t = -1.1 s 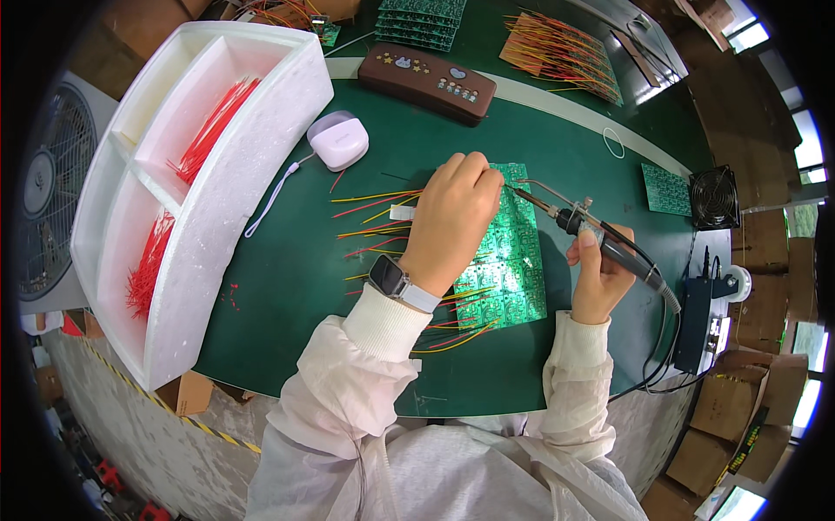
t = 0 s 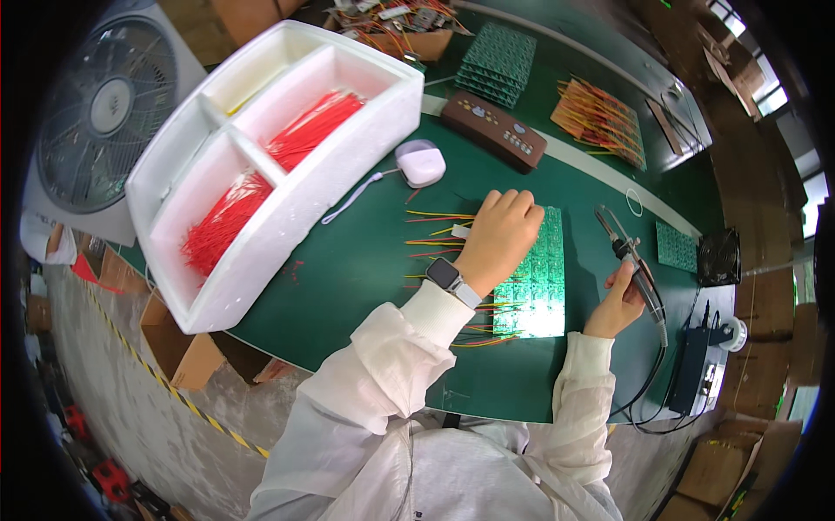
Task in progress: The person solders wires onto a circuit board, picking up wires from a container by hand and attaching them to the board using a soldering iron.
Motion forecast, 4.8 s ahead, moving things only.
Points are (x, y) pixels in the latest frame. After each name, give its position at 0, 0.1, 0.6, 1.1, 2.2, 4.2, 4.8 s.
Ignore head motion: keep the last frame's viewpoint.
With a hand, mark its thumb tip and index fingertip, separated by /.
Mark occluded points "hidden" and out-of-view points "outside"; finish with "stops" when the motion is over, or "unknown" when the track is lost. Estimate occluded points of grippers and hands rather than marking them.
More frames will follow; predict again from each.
soldering iron with solder feeder: (631, 258) (628, 256) (602, 259) (603, 260) (601, 270) (601, 275) (597, 276)
small bunch of red wires: hidden hidden hidden hidden (437, 220) (519, 227) (519, 227)
left hand: (532, 221)/(529, 221) (531, 218)/(530, 219) (240, 168)/(236, 160) (271, 198)/(270, 191) (430, 232)/(433, 226) (521, 232)/(526, 226) (518, 231)/(525, 226)
right hand: (627, 262)/(633, 257) (626, 260)/(631, 255) (601, 266)/(605, 255) (601, 264)/(605, 254) (597, 272)/(602, 262) (601, 269)/(602, 271) (592, 277)/(599, 276)

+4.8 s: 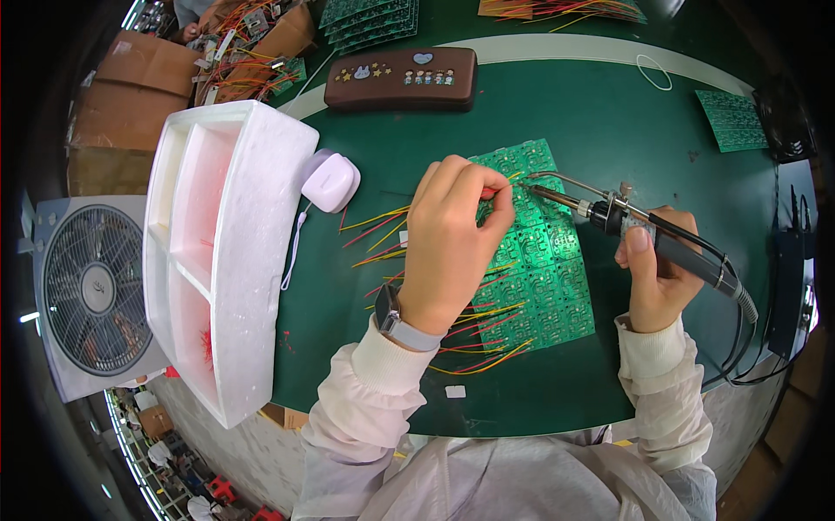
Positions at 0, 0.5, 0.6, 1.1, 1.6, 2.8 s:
soldering iron with solder feeder: (633, 225) (629, 229) (629, 231) (658, 228) (658, 223) (646, 254)
small bunch of red wires: (491, 193) (492, 193) (491, 194) (489, 192) hidden (491, 234)
left hand: (495, 196)/(496, 189) (494, 194)/(494, 190) (494, 195)/(494, 191) (494, 193)/(493, 190) (482, 195)/(490, 184) (505, 233)/(504, 225)
right hand: (625, 231)/(638, 222) (622, 241)/(634, 225) (622, 241)/(633, 226) (656, 229)/(662, 225) (666, 221)/(670, 219) (652, 246)/(653, 243)

